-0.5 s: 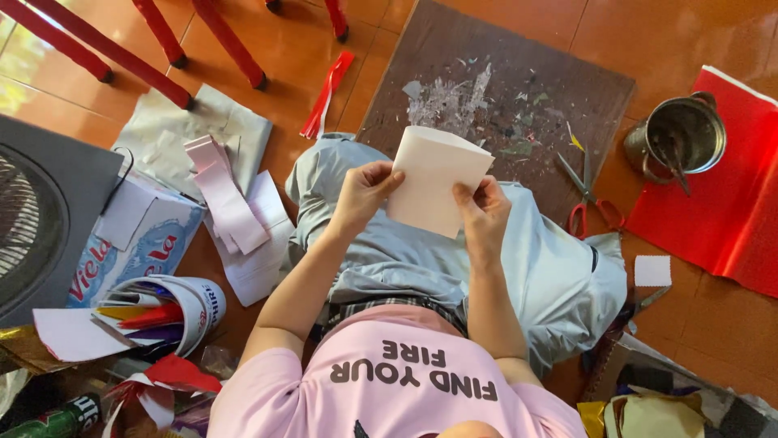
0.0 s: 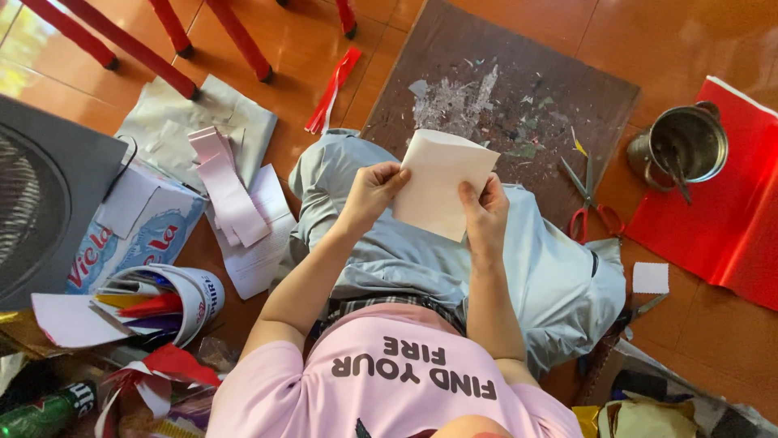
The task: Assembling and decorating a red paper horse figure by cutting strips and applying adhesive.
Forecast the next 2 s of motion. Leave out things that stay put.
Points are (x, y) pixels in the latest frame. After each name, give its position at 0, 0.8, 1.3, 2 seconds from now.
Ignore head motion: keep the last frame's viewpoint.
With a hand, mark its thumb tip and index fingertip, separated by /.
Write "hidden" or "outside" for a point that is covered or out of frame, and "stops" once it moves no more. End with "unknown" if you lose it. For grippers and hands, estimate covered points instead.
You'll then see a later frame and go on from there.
folded white paper sheet: (442, 184) (423, 230) (431, 220) (426, 235)
left hand: (407, 172)/(414, 176) (427, 215)/(424, 212) (401, 207)/(401, 204) (428, 221)/(427, 219)
right hand: (463, 184)/(467, 181) (433, 217)/(436, 209) (456, 213)/(459, 212) (440, 225)/(445, 222)

